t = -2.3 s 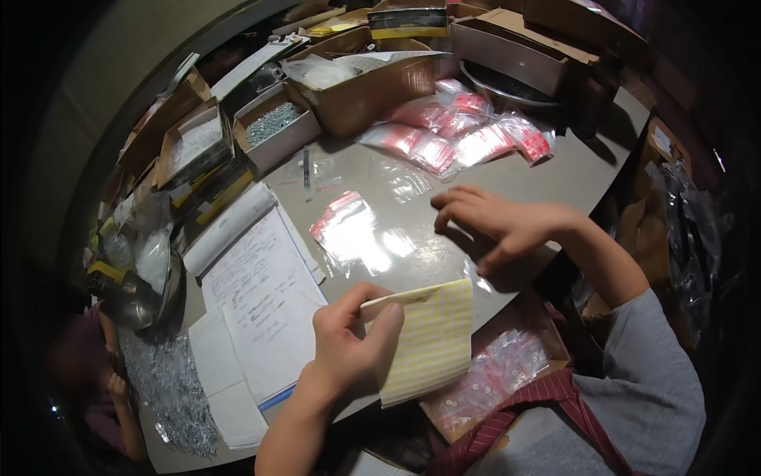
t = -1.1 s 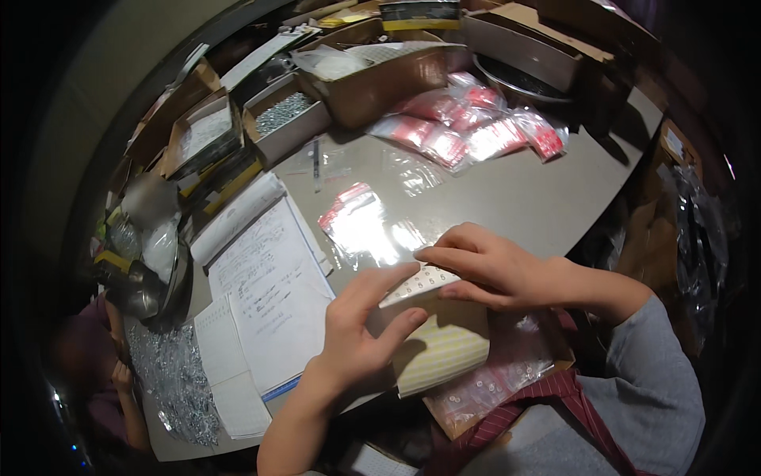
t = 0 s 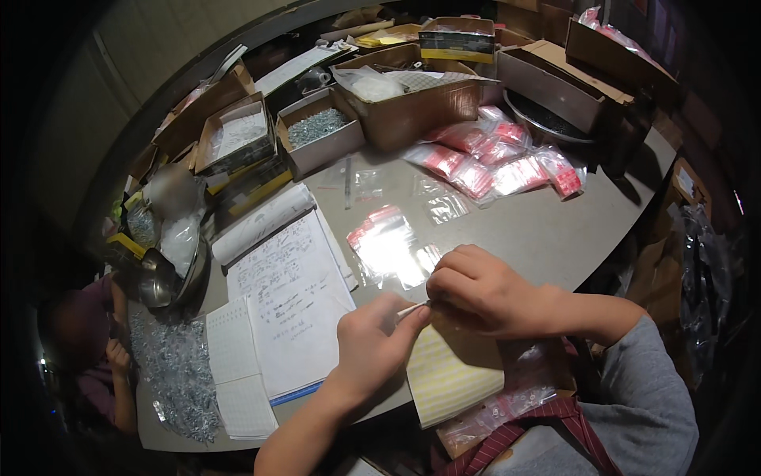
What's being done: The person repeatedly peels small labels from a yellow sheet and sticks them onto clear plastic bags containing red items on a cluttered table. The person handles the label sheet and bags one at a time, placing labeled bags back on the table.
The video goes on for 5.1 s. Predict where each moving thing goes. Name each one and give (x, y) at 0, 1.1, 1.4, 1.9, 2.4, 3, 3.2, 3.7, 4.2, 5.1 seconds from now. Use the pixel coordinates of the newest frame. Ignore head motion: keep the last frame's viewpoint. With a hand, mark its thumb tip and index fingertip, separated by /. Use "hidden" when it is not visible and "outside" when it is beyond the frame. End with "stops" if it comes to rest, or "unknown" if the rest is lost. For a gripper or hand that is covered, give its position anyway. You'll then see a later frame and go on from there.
yellow label sheet: (452, 363) (452, 343) (455, 347) (446, 382) (447, 362) (448, 355) (448, 364) (455, 371) (439, 347) (448, 357)
small clear zip bag: (441, 202) (442, 201) (451, 204) (485, 286) hidden hidden hidden hidden hidden hidden
small clear zip bag: (428, 257) (428, 257) (428, 257) (428, 257) (428, 257) (428, 257) (428, 257) (429, 276) hidden hidden
small clear zip bag: (367, 182) (367, 182) (367, 182) (367, 182) (367, 182) (367, 182) (367, 182) (367, 182) (367, 182) (420, 190)
left hand: (419, 313)/(414, 313) (415, 295)/(415, 292) (419, 298)/(418, 297) (431, 338)/(435, 332) (418, 316)/(426, 307) (414, 298)/(410, 323) (419, 307)/(416, 321) (434, 320)/(423, 330) (395, 299)/(395, 310) (419, 302)/(414, 306)
right hand: (449, 312)/(438, 292) (423, 178)/(426, 166) (434, 176)/(436, 161) (495, 284)/(472, 266) (529, 319)/(514, 311) (442, 297)/(436, 281) (432, 256)/(432, 249) (440, 261)/(440, 237) (537, 340)/(523, 334) (451, 216)/(451, 209)

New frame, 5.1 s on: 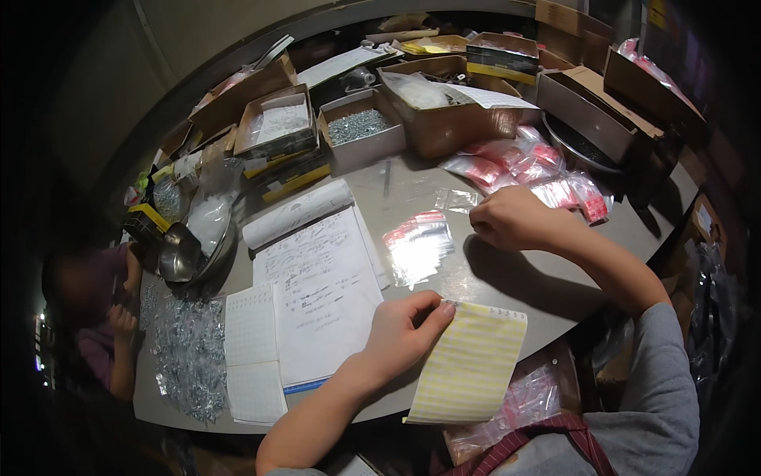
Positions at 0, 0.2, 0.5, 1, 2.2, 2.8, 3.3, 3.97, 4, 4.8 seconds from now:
yellow label sheet: (468, 363) (475, 349) (482, 352) (474, 362) (458, 366) (460, 364) (461, 358) (455, 349) (452, 347) (449, 355)
small clear zip bag: (458, 200) (458, 199) (458, 199) (458, 199) (458, 199) (458, 199) (458, 199) (479, 239) (478, 245) hidden
small clear zip bag: (411, 190) (411, 190) (411, 190) (411, 190) (410, 192) (416, 201) (474, 272) hidden hidden hidden
left hand: (449, 307)/(442, 311) (441, 299)/(440, 299) (440, 299)/(440, 307) (432, 295)/(444, 308) (447, 298)/(445, 307) (447, 295)/(447, 302) (438, 295)/(440, 296) (406, 276)/(416, 286) (399, 274)/(410, 285) (413, 287)/(414, 285)
right hand: (485, 228)/(486, 222) (476, 268)/(466, 251) (459, 299)/(453, 284) (465, 310)/(453, 298) (428, 191)/(410, 182) (428, 192)/(419, 181) (503, 267)/(488, 244) (497, 249)/(485, 227) (500, 258)/(487, 234) (488, 305)/(482, 281)

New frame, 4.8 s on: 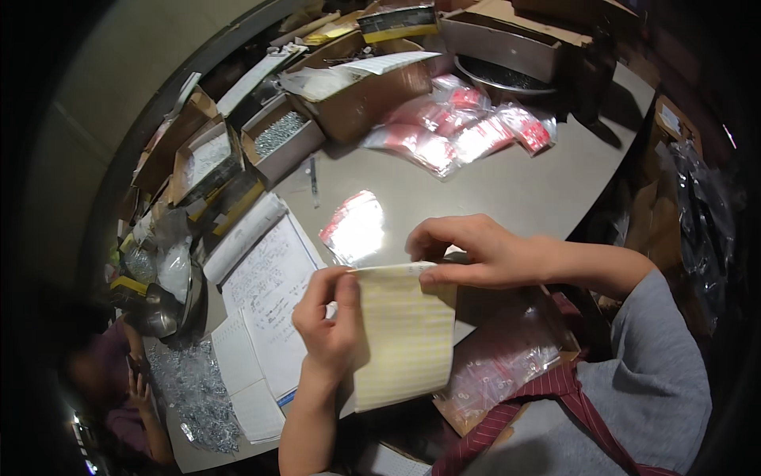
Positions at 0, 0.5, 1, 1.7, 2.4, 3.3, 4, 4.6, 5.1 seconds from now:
yellow label sheet: (404, 336) (413, 332) (412, 325) (416, 330) (420, 335) (412, 334) (435, 343) (424, 347) (425, 327)
small clear zip bag: (297, 181) (297, 181) (306, 181) (432, 231) (413, 236) (474, 278) hidden hidden hidden
left hand: (348, 279)/(351, 276) (374, 277)/(373, 273) (378, 271)/(375, 268) (380, 276)/(378, 272) (384, 286)/(382, 281) (351, 286)/(363, 278) (394, 301)/(393, 295) (378, 282)/(380, 280) (382, 279)/(381, 274)
right hand: (429, 275)/(419, 252) (418, 272)/(390, 258) (314, 180)/(298, 161) (433, 212)/(406, 190) (416, 233)/(417, 225) (499, 281)/(469, 269) (442, 296)/(436, 277) (427, 288)/(404, 279) (384, 206)/(384, 192)

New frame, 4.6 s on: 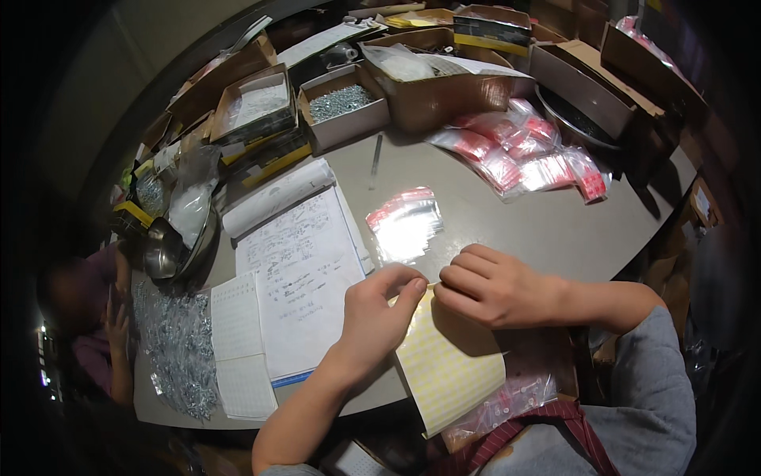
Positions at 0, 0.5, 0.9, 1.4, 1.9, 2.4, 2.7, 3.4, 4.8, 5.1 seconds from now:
yellow label sheet: (447, 361) (453, 341) (456, 343) (459, 344) (466, 354) (469, 374) (457, 373) (465, 373) (462, 363) (452, 364)
small clear zip bag: hidden (426, 218) (481, 234) (461, 242) (460, 255) (464, 271) (454, 281) (459, 278) (377, 174) (377, 174)
left hand: (418, 284)/(418, 282) (423, 282)/(421, 276) (425, 289)/(421, 273) (431, 295)/(425, 274) (435, 305)/(440, 273) (444, 345)/(471, 307) (435, 344)/(456, 286) (429, 348)/(451, 285) (438, 311)/(437, 305) (426, 301)/(424, 300)
right hand: (465, 302)/(446, 288) (435, 207)/(437, 194) (473, 222)/(478, 205) (469, 227)/(463, 215) (475, 240)/(473, 228) (476, 269)/(473, 249) (485, 287)/(469, 259) (484, 289)/(470, 269) (475, 306)/(467, 287) (477, 314)/(464, 305)

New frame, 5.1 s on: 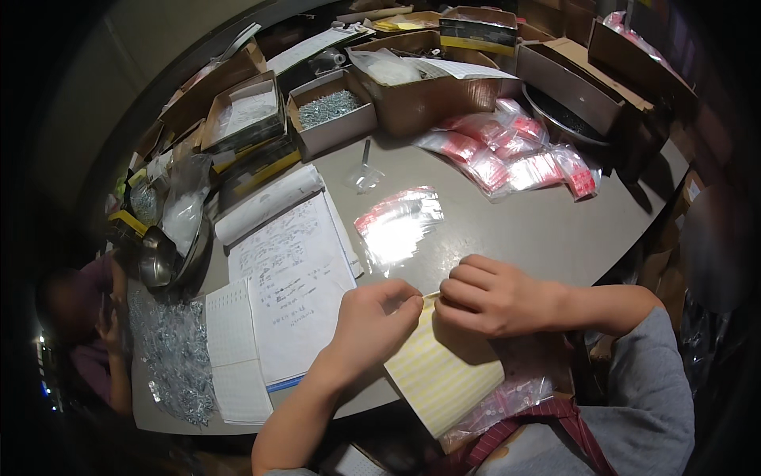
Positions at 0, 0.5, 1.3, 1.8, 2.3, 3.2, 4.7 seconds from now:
yellow label sheet: (444, 364) (449, 350) (449, 346) (439, 334) (463, 341) (449, 335) (438, 341)
small clear zip bag: hidden (419, 214) (459, 209) (512, 350) hidden hidden hidden
left hand: (416, 302)/(415, 301) (417, 296)/(414, 295) (424, 296)/(423, 291) (402, 287)/(403, 281) (408, 308)/(428, 280) (414, 291)/(413, 265) (408, 283)/(407, 272)
right hand: (468, 314)/(454, 306) (434, 204)/(436, 192) (450, 204)/(445, 177) (526, 342)/(505, 333) (454, 290)/(443, 266) (448, 284)/(425, 255) (458, 281)/(443, 276)

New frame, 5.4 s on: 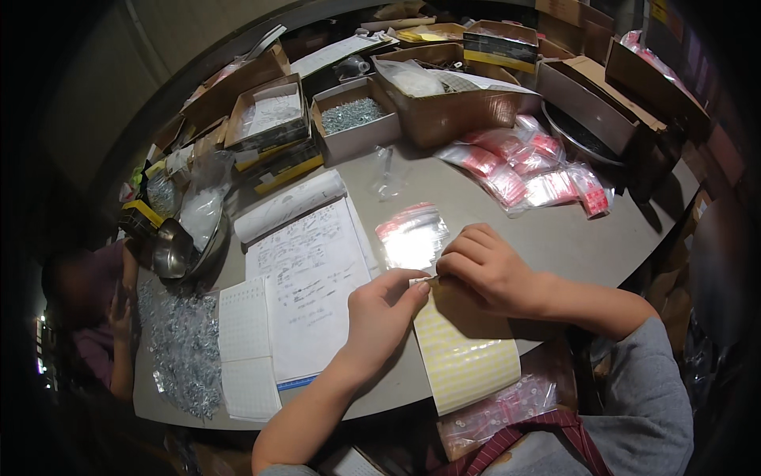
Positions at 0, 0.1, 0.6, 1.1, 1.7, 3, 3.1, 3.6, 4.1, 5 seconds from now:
yellow label sheet: (466, 345) (466, 344) (448, 347) (448, 348) (449, 349) (453, 361) (449, 360) (427, 357) (439, 353) (445, 353)
small clear zip bag: hidden hidden (431, 230) (465, 224) (463, 227) hidden hidden hidden hidden hidden
small clear zip bag: hidden hidden hidden hidden hidden hidden hidden hidden (429, 230) (474, 231)
left hand: (423, 287)/(425, 279) (421, 286)/(424, 279) (423, 282)/(429, 277) (421, 283)/(426, 275) (423, 285)/(425, 283) (428, 297)/(421, 299) (427, 295)/(419, 300) (410, 287)/(408, 295) (420, 285)/(414, 286) (428, 287)/(421, 289)
right hand: (455, 282)/(448, 269) (457, 286)/(446, 272) (441, 221)/(445, 216) (477, 221)/(487, 208) (472, 221)/(467, 210) (489, 306)/(487, 287) (480, 306)/(478, 289) (480, 315)/(466, 298) (438, 219)/(440, 216) (443, 220)/(437, 204)

